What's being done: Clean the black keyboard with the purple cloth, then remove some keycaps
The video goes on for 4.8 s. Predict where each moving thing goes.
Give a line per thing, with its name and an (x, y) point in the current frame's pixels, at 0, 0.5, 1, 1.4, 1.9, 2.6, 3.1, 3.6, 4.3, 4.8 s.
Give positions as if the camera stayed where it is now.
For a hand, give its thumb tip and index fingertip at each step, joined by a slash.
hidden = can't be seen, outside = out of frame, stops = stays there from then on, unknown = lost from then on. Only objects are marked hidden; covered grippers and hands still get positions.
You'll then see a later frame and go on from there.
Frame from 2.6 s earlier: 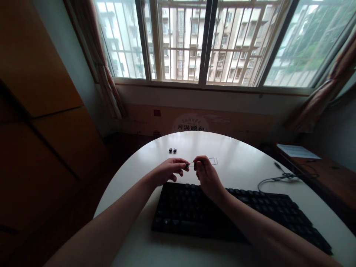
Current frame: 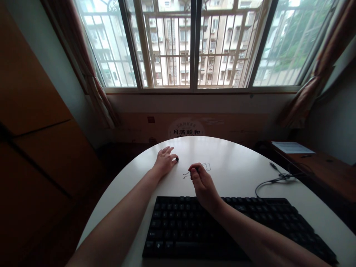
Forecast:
wire keycap puller: (196, 171) (196, 171) (196, 171) (196, 171) (198, 170) (190, 180) (187, 185) (182, 190) (192, 182) (195, 173)
black keycap: hidden hidden hidden hidden hidden hidden hidden hidden (182, 192) (183, 177)
left hand: (175, 161)/(177, 157) (173, 160)/(174, 157) (172, 160)/(174, 158) (172, 160)/(174, 157) (162, 141)/(165, 136) (178, 175)/(180, 175) (182, 185)/(182, 185) (182, 187)/(182, 185) (183, 180)/(181, 185) (185, 180)/(186, 176)
right hand: (193, 170)/(189, 172) (193, 170)/(190, 173) (192, 170)/(190, 173) (193, 170)/(190, 173) (194, 169)/(191, 172) (188, 177)/(187, 183) (183, 183)/(183, 188) (178, 196)/(178, 198) (188, 180)/(188, 184) (191, 175)/(188, 175)

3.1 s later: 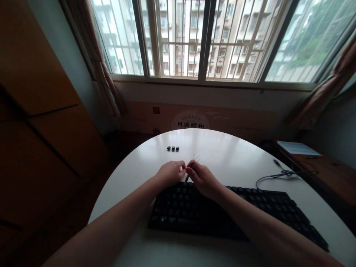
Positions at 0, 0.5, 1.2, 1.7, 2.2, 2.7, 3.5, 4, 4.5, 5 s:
wire keycap puller: (191, 171) (186, 174) (195, 168) (199, 161) stops
black keycap: hidden hidden (185, 176) (187, 164) (178, 160) (176, 165) (173, 162) (172, 160) (171, 161) (180, 157)
left hand: (185, 172)/(185, 172) (185, 173)/(184, 172) (186, 167)/(184, 172) (188, 166)/(190, 163) (179, 161)/(180, 159) (178, 163)/(178, 164) (174, 159)/(174, 163) (172, 161)/(171, 162) (172, 161)/(173, 161) (180, 156)/(181, 157)
right hand: (187, 169)/(187, 173) (181, 180)/(181, 181) (191, 165)/(191, 170) (194, 162)/(192, 162) (198, 158)/(195, 160) (197, 159)/(195, 161) stops

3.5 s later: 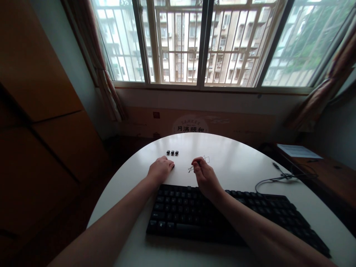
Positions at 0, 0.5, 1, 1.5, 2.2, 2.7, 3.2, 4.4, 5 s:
black keycap: (173, 166) (172, 165) (171, 165) (179, 161) (182, 153) stops
left hand: (174, 164)/(174, 167) (171, 165)/(171, 166) (171, 165)/(172, 165) (179, 161)/(181, 161) (176, 153)/(181, 145) (178, 155)/(183, 152) (176, 155)/(183, 151) (180, 153)/(182, 152) (181, 154)/(181, 152)

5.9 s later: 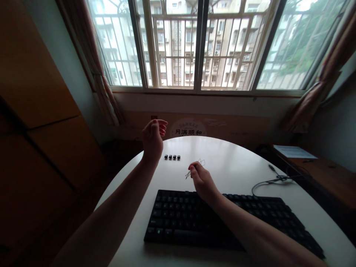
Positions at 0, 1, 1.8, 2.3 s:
wire keycap puller: (195, 169) (196, 179) (193, 187) (202, 179)
left hand: (156, 121)/(167, 125) (186, 179)/(184, 187) stops
right hand: (191, 167)/(189, 170) (193, 177)/(193, 182) (188, 191)/(189, 192) (198, 177)/(197, 181)

